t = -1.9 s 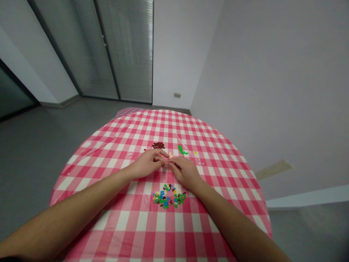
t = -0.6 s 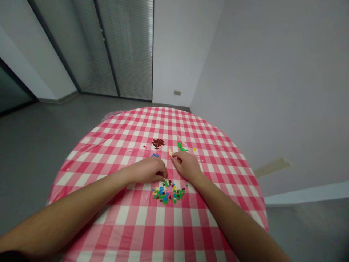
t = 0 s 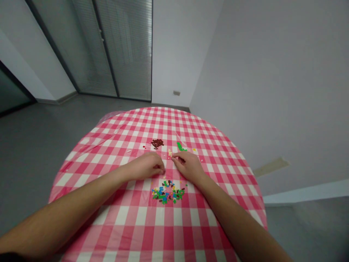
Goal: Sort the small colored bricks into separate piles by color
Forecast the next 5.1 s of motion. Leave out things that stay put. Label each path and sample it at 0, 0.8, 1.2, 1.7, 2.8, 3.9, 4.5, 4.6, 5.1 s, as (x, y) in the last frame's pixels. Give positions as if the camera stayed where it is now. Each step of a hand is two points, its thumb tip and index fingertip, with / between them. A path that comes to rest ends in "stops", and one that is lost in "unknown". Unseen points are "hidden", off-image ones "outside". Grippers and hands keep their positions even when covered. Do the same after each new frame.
small pink brick: (164, 172) (173, 161) (200, 162) hidden (199, 160) hidden hidden hidden hidden
small cream brick: hidden hidden hidden hidden (159, 190) (174, 158) (171, 157) stops
left hand: (163, 170)/(163, 174) (168, 159)/(167, 167) (156, 182)/(157, 186) (151, 190)/(152, 190) (155, 190)/(156, 192) (168, 168)/(169, 170) (168, 165)/(169, 165) (168, 165)/(169, 163) (165, 164)/(168, 162)
right hand: (173, 159)/(171, 158) (176, 160)/(174, 162) (204, 161)/(206, 167) (190, 159)/(192, 165) (172, 162)/(171, 163) (176, 159)/(174, 161) (176, 162)/(171, 157) (177, 160)/(171, 155) (178, 161)/(174, 162)

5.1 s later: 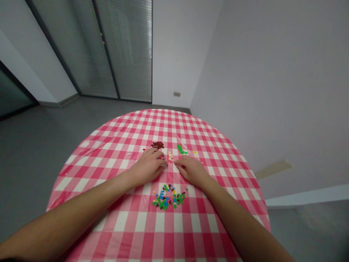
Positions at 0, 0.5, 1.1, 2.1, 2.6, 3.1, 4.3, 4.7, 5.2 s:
small green brick: hidden hidden hidden (166, 187) (167, 179) (169, 170) (185, 156) (183, 153) (183, 153)
left hand: (165, 167)/(167, 165) (163, 173)/(164, 179) (163, 174)/(164, 179) (163, 187)/(167, 191) (165, 178)/(167, 180) (166, 171)/(168, 172) (162, 169)/(167, 171) (164, 183)/(166, 185) (167, 176)/(169, 180)
right hand: (178, 164)/(174, 165) (182, 179)/(179, 182) (184, 156)/(183, 159) (184, 155)/(182, 154) (181, 161)/(179, 162) (170, 171)/(169, 171) (187, 157)/(184, 157) (185, 156)/(182, 155) (181, 159)/(177, 158)

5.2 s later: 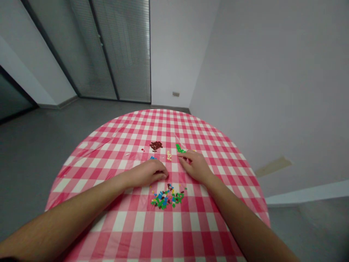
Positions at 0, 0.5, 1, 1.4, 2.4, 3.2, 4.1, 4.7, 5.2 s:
small cream brick: (167, 176) (167, 166) (171, 160) (170, 159) hidden hidden hidden hidden hidden
small yellow brick: hidden hidden hidden hidden hidden (151, 189) (162, 169) (192, 152) (196, 152)
left hand: (166, 176)/(168, 180) (168, 165)/(164, 165) (160, 181)/(160, 185) (159, 178)/(158, 183) (165, 159)/(166, 169) (146, 187)/(149, 191) (163, 169)/(159, 166) (161, 173)/(163, 172) (155, 179)/(158, 181)
right hand: (179, 158)/(176, 158) (167, 168)/(165, 166) (174, 161)/(171, 162) (173, 163)/(169, 161) (170, 164)/(167, 165) (177, 164)/(170, 163) (166, 169)/(163, 169) (193, 151)/(192, 152) (198, 151)/(196, 152)

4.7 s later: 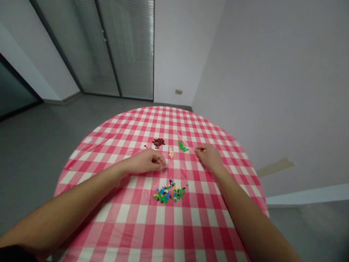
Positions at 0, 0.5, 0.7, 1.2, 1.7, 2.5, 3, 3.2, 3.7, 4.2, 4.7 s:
small yellow brick: hidden hidden hidden (156, 189) (169, 162) (173, 160) (199, 149) stops
left hand: (163, 169)/(166, 168) (158, 175)/(160, 177) (155, 183)/(158, 184) (153, 186)/(152, 191) (167, 166)/(166, 166) (169, 167)/(165, 163) (169, 168)/(166, 164) (168, 167)/(166, 164) (169, 166)/(161, 162) (169, 169)/(161, 164) (166, 173)/(168, 174)
right hand: (195, 149)/(194, 150) (200, 150)/(198, 150) (199, 150)/(198, 150) (203, 146)/(201, 145) (172, 163)/(169, 162) (177, 159)/(174, 159) (201, 149)/(198, 149) (201, 148)/(198, 147) (172, 165)/(168, 164) (170, 167)/(168, 169) (177, 159)/(175, 162)

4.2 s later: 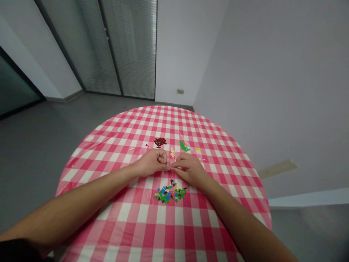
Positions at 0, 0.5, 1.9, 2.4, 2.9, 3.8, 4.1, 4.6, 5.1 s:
small brown brick: hidden hidden hidden (165, 189) (174, 159) (157, 143) (154, 143) hidden hidden
small brown brick: hidden hidden hidden hidden hidden hidden (171, 183) (176, 165) (174, 165)
left hand: (170, 169)/(162, 163) (167, 172)/(169, 174) (155, 145)/(154, 149) (155, 145)/(156, 148) (164, 151)/(166, 149) (157, 143)/(156, 145) (153, 142)/(152, 144) (153, 142)/(151, 144) (158, 145)/(159, 146)
right hand: (172, 167)/(170, 168) (179, 159)/(177, 161) (170, 178)/(167, 180) (168, 188)/(165, 191) (173, 161)/(176, 160) (174, 182)/(170, 184) (174, 185)/(169, 187) (177, 165)/(175, 167) (176, 166)/(174, 168)

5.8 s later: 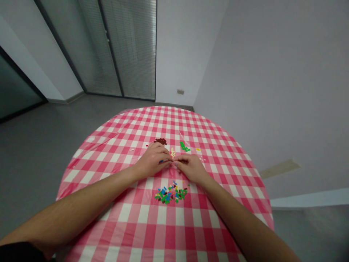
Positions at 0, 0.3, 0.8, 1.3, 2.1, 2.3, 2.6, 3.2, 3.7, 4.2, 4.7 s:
small brown brick: (173, 161) (157, 145) (155, 145) hidden hidden hidden hidden hidden hidden hidden hidden
small brown brick: hidden hidden hidden hidden (173, 187) (175, 172) (174, 162) (172, 161) (156, 145) stops
left hand: (172, 161)/(172, 162) (157, 145)/(157, 146) (153, 144)/(153, 146) (154, 143)/(154, 146) (159, 148)/(159, 150) (163, 150)/(163, 153) (174, 163)/(173, 163) (173, 162)/(171, 164) (156, 145)/(155, 148) (153, 146)/(153, 148) (156, 144)/(155, 146)
right hand: (175, 162)/(171, 164) (177, 186)/(176, 188) (180, 182)/(177, 186) (178, 183)/(174, 187) (178, 186)/(177, 189) (178, 175)/(175, 176) (174, 162)/(175, 165) (172, 160)/(172, 163) (179, 164)/(177, 165) (191, 186)/(185, 187) (189, 185)/(183, 188)

